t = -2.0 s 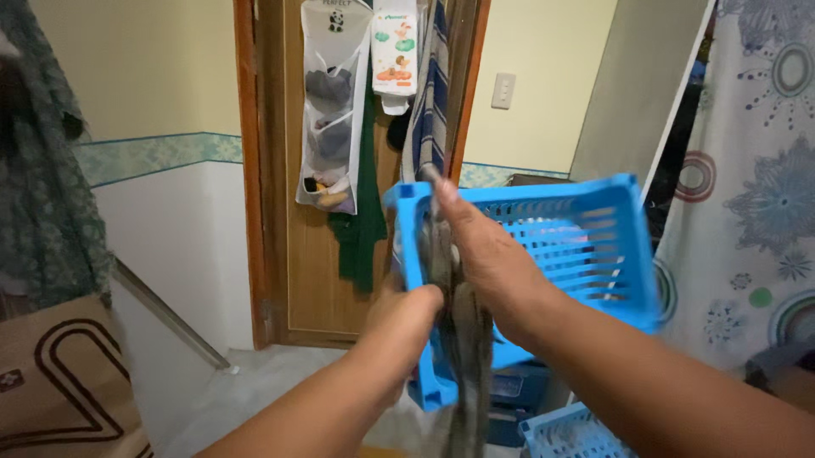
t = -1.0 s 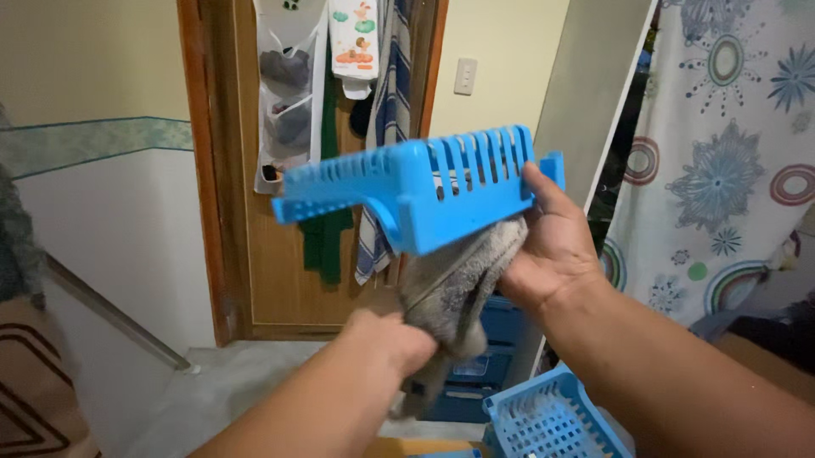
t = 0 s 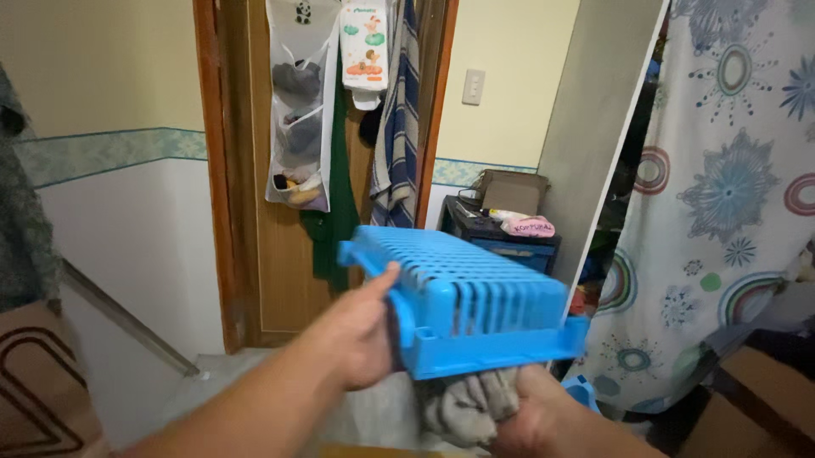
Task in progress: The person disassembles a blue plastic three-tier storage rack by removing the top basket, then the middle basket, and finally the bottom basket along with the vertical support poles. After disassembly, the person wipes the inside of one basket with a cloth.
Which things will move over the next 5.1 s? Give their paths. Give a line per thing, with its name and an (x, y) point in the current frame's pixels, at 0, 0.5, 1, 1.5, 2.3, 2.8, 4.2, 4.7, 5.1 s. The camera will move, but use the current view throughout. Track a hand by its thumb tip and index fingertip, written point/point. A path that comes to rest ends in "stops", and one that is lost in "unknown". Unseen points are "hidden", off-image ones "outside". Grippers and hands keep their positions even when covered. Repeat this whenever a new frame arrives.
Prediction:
blue slotted plastic basket: (461, 295) (370, 288) (377, 279) (416, 241) (449, 363) (445, 377) (389, 370) (386, 358) (396, 352)
grey cleaning cloth: (469, 405) (458, 299) (432, 281) (432, 284) (484, 282) (488, 298) (450, 333) (454, 328) (477, 340)
left hand: (393, 263)/(436, 285) (342, 291)/(374, 312) (352, 286)/(397, 298) (406, 263)/(435, 286) (393, 259)/(392, 298) (392, 308)/(399, 368) (380, 247)/(403, 275) (363, 235)/(387, 276) (355, 242)/(379, 286)
right hand: (491, 334)/(467, 347) (490, 281)/(474, 295) (457, 278)/(474, 261) (463, 292)/(473, 267) (448, 246)/(478, 250) (456, 261)/(485, 268) (442, 303)/(429, 291) (442, 299)/(444, 269) (458, 278)/(464, 283)

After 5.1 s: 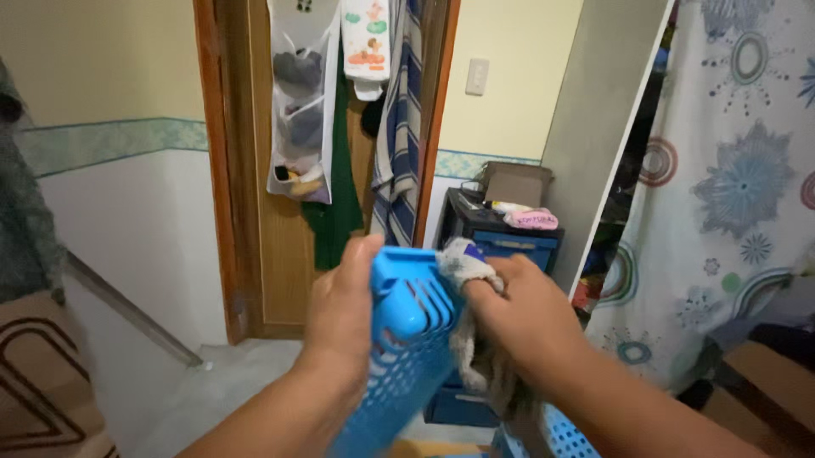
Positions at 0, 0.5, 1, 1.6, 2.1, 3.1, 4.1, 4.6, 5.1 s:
blue slotted plastic basket: (401, 343) (387, 345) (416, 328) (459, 329) (393, 318) (414, 348) (418, 291) (465, 264) (443, 254)
grey cleaning cloth: (484, 331) (448, 326) (536, 311) (554, 279) (444, 318) (558, 231) (433, 257) (510, 336) (507, 335)
left hand: (359, 230)/(383, 275) (340, 239)/(368, 271) (289, 229)/(328, 241) (320, 271)/(342, 289) (370, 201)/(388, 223) (311, 286)/(321, 304) (317, 222)/(330, 250) (477, 299)/(449, 303) (367, 247)/(394, 264)
right hand: (465, 267)/(471, 272) (437, 291)/(440, 274) (554, 235)/(516, 237) (506, 229)/(493, 217) (436, 271)/(419, 246) (565, 152)/(538, 168) (447, 277)/(471, 238) (499, 271)/(489, 276) (498, 282)/(483, 290)

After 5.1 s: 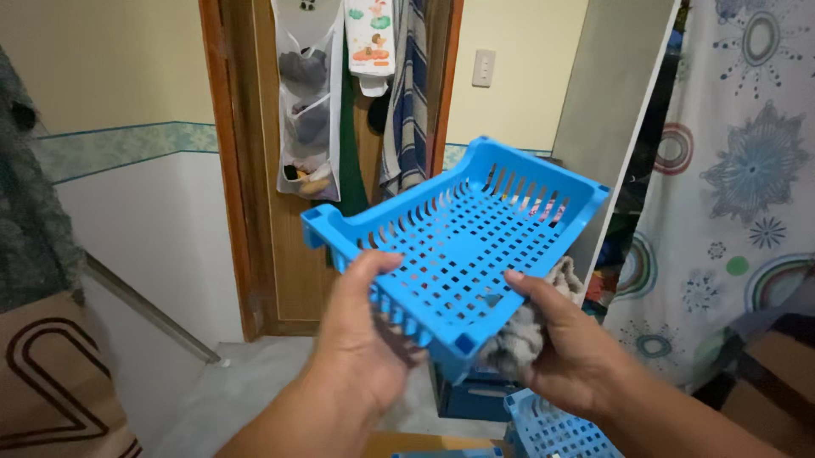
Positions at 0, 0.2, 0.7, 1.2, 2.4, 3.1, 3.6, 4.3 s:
blue slotted plastic basket: (458, 248) (453, 249) (475, 267) (485, 270) (552, 233) (551, 249) (575, 239) (589, 247)
grey cleaning cloth: (525, 331) (555, 327) (514, 237) (509, 235) (450, 304) (412, 310) (408, 251) (424, 255)
left hand: (382, 241)/(408, 258) (352, 246)/(383, 254) (382, 251)/(408, 259) (381, 264)/(407, 269) (382, 176)/(410, 212) (378, 201)/(409, 220) (379, 184)/(427, 210) (389, 181)/(439, 204)
right hand: (516, 276)/(499, 285) (592, 260)/(547, 274) (527, 260)/(539, 226) (504, 253)/(497, 234) (467, 270)/(453, 260) (437, 324)/(415, 305) (406, 267)/(385, 258) (422, 237)/(425, 227)

